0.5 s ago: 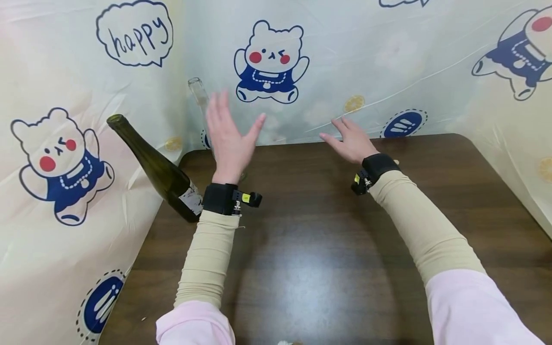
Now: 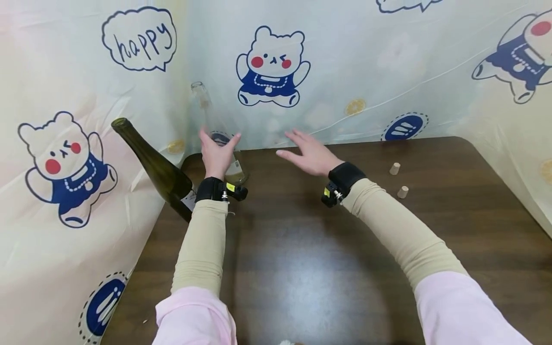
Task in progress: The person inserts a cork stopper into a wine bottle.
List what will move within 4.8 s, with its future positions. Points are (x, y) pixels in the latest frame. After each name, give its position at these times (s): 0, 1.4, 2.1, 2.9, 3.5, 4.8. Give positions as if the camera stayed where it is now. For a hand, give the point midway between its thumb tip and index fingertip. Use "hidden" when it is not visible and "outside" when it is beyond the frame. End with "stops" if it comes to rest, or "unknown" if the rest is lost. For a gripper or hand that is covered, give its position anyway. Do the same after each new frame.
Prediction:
clear glass wine bottle: (216, 136) (324, 158) (326, 168) stops
cork stopper: (403, 193) (403, 193) (403, 193) hidden hidden (336, 106)
left hand: (211, 126) (326, 167) (331, 175) stops
right hand: (275, 142) (319, 190) (322, 198) (383, 184) (387, 182) (329, 104)

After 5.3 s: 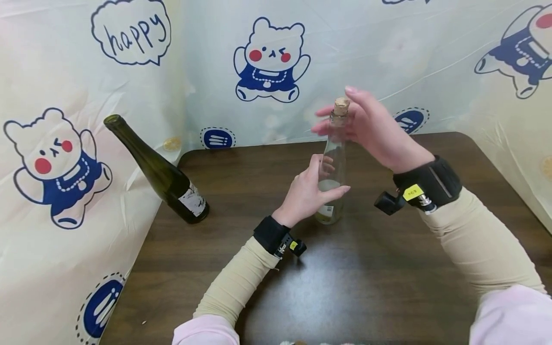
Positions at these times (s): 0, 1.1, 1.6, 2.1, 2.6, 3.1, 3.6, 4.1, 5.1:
clear glass wine bottle: (332, 169) (331, 168) (331, 167) (336, 157) (414, 96) (427, 113) (429, 113) (428, 113) (422, 111)
dark green wine bottle: (165, 177) (165, 177) (165, 177) (165, 177) (165, 177) (165, 177) (165, 177) (160, 171) (295, 157)
cork stopper: (342, 106) (340, 108) (340, 108) (350, 94) (463, 20) (464, 44) stops
left hand: (331, 175) (330, 176) (331, 176) (318, 183) (283, 196) (201, 165) (150, 163) (155, 166) (293, 165)
right hand: (322, 103) (324, 115) (327, 191) (326, 181) (387, 120) (412, 128) (414, 130) (421, 127) (309, 155)

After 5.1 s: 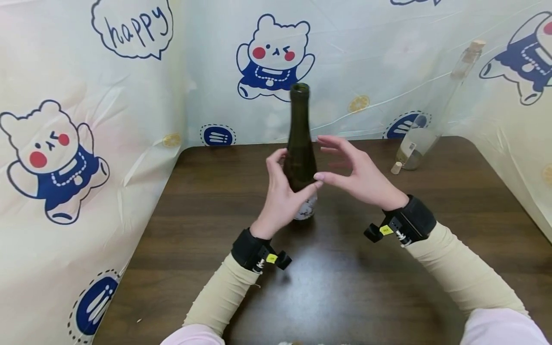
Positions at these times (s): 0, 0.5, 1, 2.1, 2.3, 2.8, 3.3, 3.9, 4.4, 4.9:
dark green wine bottle: (300, 159) (332, 175) stops
cork stopper: (396, 168) (396, 168) (396, 168) (396, 168) (392, 170) (383, 162) (364, 120) (348, 96) (337, 113) (339, 112)
left hand: (296, 166) (326, 186) stops
right hand: (312, 156) (319, 174) (322, 179) (386, 170) (386, 171) (377, 162) (357, 122) (346, 96) (335, 112) (316, 115)

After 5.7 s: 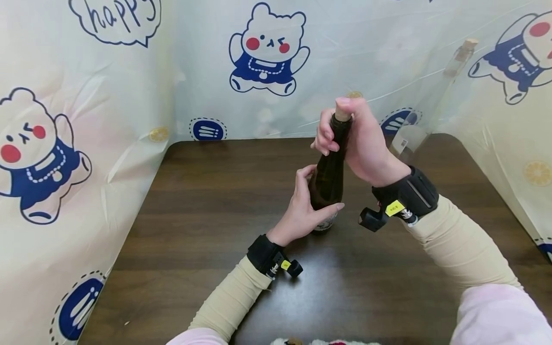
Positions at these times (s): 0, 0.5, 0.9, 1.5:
right hand: (328, 118) (312, 145) (311, 179) (313, 186)

